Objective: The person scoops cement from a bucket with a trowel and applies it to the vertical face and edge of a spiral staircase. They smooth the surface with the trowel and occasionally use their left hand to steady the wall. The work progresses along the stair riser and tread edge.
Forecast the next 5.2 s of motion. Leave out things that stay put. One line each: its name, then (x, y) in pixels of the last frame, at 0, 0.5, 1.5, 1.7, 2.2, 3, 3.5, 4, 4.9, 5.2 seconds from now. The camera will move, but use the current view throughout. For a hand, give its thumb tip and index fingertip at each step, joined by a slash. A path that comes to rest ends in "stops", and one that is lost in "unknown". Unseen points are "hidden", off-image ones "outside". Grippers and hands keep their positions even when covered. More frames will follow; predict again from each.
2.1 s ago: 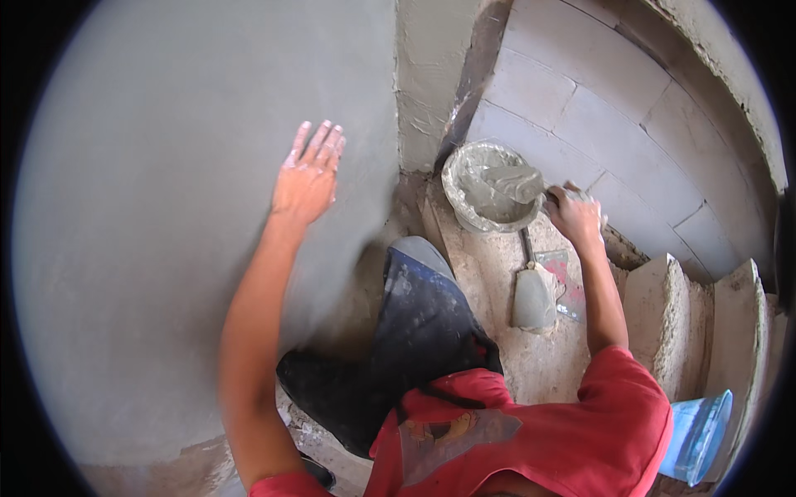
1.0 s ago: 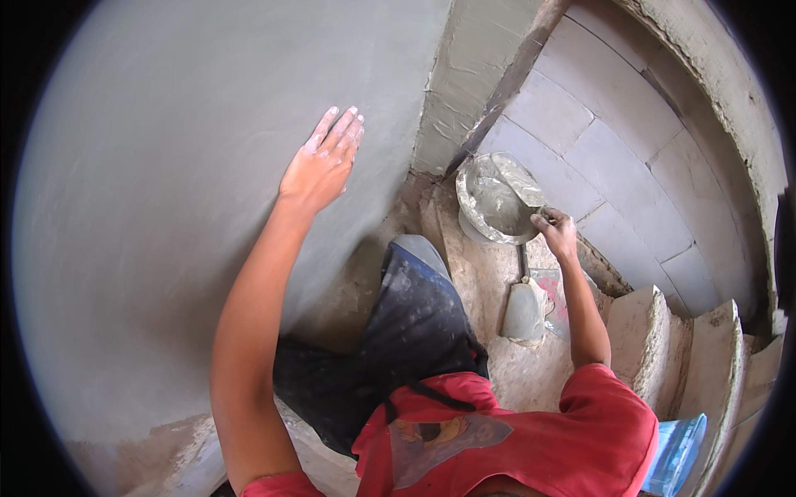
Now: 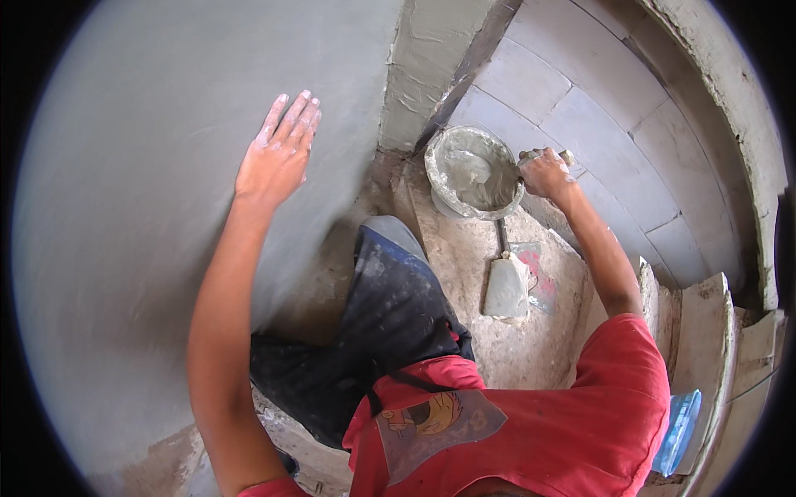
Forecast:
pointed steel trowel: (510, 178) (498, 195) (422, 125) (427, 111) (419, 123) (451, 69) (559, 196) (562, 224) (537, 163) (527, 156)
cement bucket with wire handle: (474, 174) (474, 174) (474, 174) (474, 174) (474, 174) (474, 174) (474, 174) (461, 189) (488, 225) (487, 218)
left hand: (300, 149)/(316, 113) (303, 149)/(317, 112) (306, 143)/(319, 107) (307, 144)/(320, 107) (307, 141)/(318, 106) (310, 143)/(327, 105) (394, 188)/(391, 176) (404, 199)/(411, 195) (425, 247)/(424, 241) (389, 168)/(398, 136)
right hand: (532, 183)/(532, 178) (531, 201)/(529, 191) (454, 155)/(458, 159) (452, 135)/(456, 142) (435, 137)/(454, 145) (469, 107)/(470, 120) (551, 237)/(535, 243) (554, 259)/(541, 260) (546, 212)/(537, 209) (533, 209)/(528, 212)

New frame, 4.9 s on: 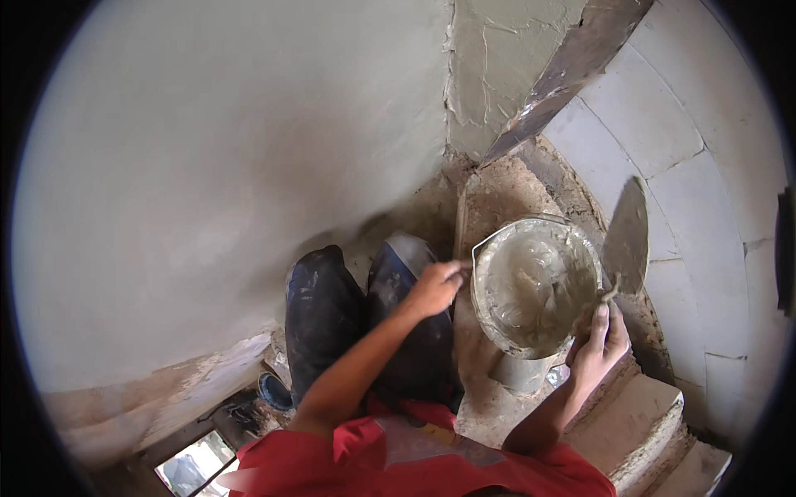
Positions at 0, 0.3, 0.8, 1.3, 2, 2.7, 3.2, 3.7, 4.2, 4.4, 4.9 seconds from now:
pointed steel trowel: (626, 242) (615, 237) (529, 177) (499, 147) (481, 141) (481, 135) (490, 103) (526, 42) (513, 130) (526, 107) (511, 136)
left hand: (461, 277)/(466, 267) (430, 191)/(451, 151) (416, 162)/(416, 142) (410, 158)/(433, 123) (376, 134)/(404, 93) unknown
right hand: (605, 312)/(599, 299) (588, 313)/(582, 309) (532, 251)/(555, 246) (487, 202)/(500, 207) (498, 185)/(504, 187) (500, 182)/(509, 184) (502, 152)/(522, 159) (549, 114)/(569, 118) (532, 181)/(545, 183) (552, 165)/(564, 167) (531, 183)/(546, 185)

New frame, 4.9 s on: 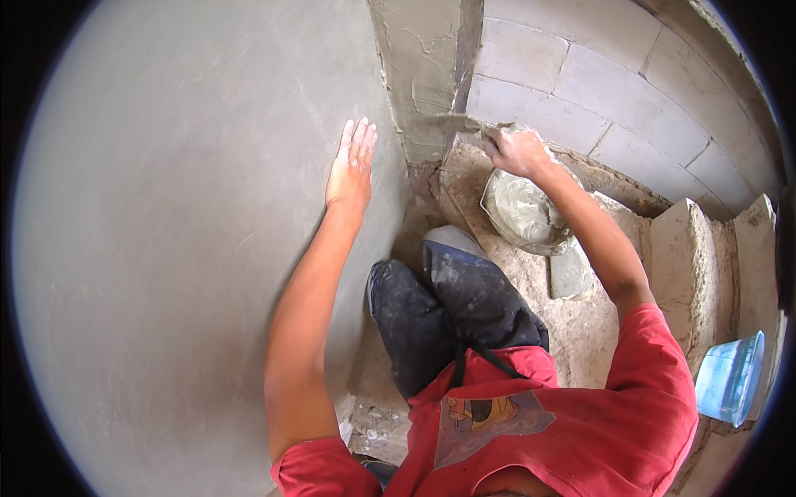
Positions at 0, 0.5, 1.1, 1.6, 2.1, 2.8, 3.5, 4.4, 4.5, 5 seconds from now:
pointed steel trowel: (455, 123) (482, 114) (453, 122) (455, 131) (444, 95) (453, 41) (487, 13) (566, 199) (573, 195) (566, 211)
right hand: (486, 142)/(495, 140) (515, 137)/(522, 135) (487, 139)/(495, 139) (485, 144)/(498, 144) (472, 112)/(486, 113) (496, 64)/(506, 59) (528, 45)/(536, 48) (603, 216)/(602, 211) (610, 212)/(610, 206) (591, 225)/(595, 222)

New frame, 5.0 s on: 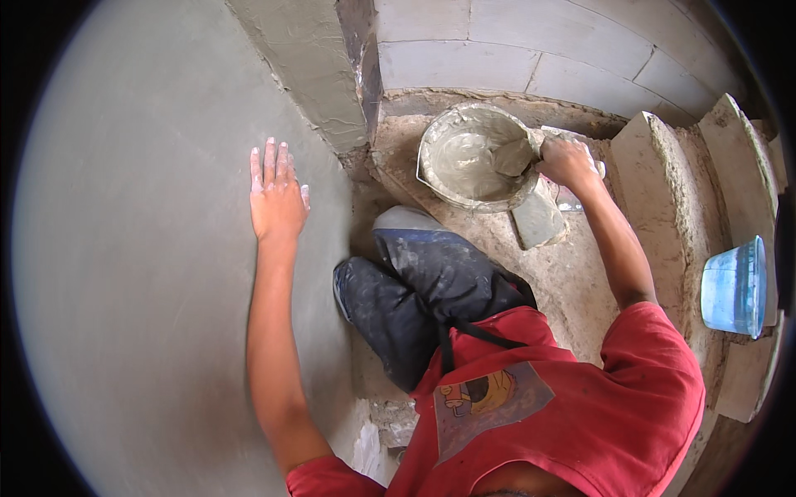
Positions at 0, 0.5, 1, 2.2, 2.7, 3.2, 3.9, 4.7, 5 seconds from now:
pointed steel trowel: (514, 157) (509, 157) (519, 149) (446, 159) (534, 134) (574, 159) (434, 99) (391, 138) (379, 141)
cement bucket with wire handle: (478, 158) (478, 158) (478, 158) (478, 158) (478, 158) (476, 162) (521, 164) stops
right hand: (545, 165)/(549, 160) (543, 169)/(548, 165) (546, 180)/(547, 186) (452, 214)/(455, 210) (534, 197)/(538, 190) (567, 213)/(570, 212) (491, 135)/(496, 141) (432, 141)/(439, 145) (407, 141)/(417, 146)

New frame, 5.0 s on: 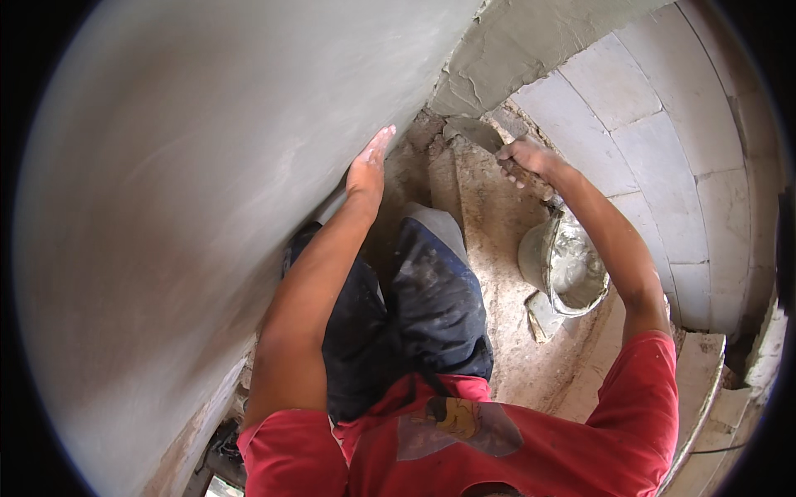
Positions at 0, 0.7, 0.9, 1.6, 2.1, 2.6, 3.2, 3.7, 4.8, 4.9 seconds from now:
pointed steel trowel: (478, 133) (448, 127) (448, 122) (444, 123) (456, 117) (494, 113) (613, 249) (574, 261) (523, 160) (512, 155)
right hand: (501, 156)/(503, 168) (475, 142)/(484, 147) (484, 126)/(495, 125) (457, 109)/(458, 105) (480, 112)/(479, 104) (523, 112)/(529, 118) (645, 285)/(655, 274) (593, 289)/(602, 277) (550, 218)/(552, 214) (539, 211)/(541, 208)

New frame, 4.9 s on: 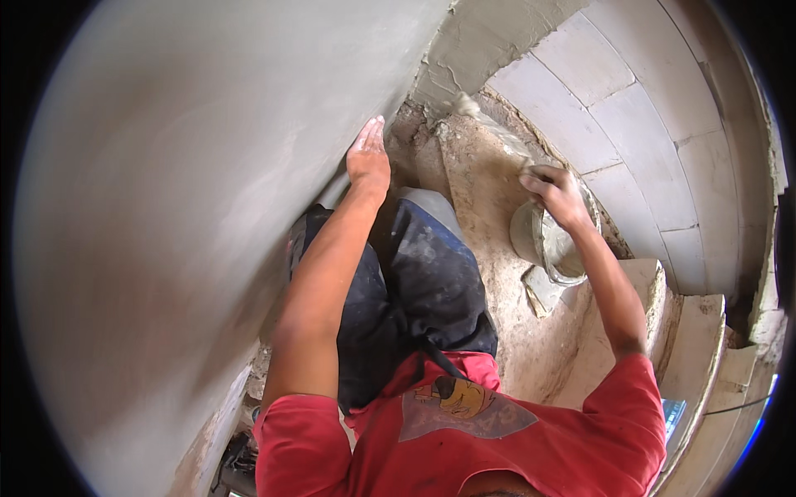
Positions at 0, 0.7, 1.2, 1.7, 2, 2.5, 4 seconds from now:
pointed steel trowel: (495, 132) (455, 100) (405, 132) (400, 158) (404, 154) (407, 136) (397, 195)
left hand: (377, 152)/(379, 127) (377, 152)/(378, 123) (376, 158)/(377, 127) (377, 161)/(375, 132) (378, 165)/(375, 131) (377, 163)/(376, 133) (376, 171)/(373, 141)
right hand: (526, 181)/(527, 179) (476, 135)/(486, 144) (418, 153)/(420, 159) (394, 185)/(400, 187) (396, 182)/(404, 183) (406, 152)/(408, 156) (392, 232)/(403, 219)

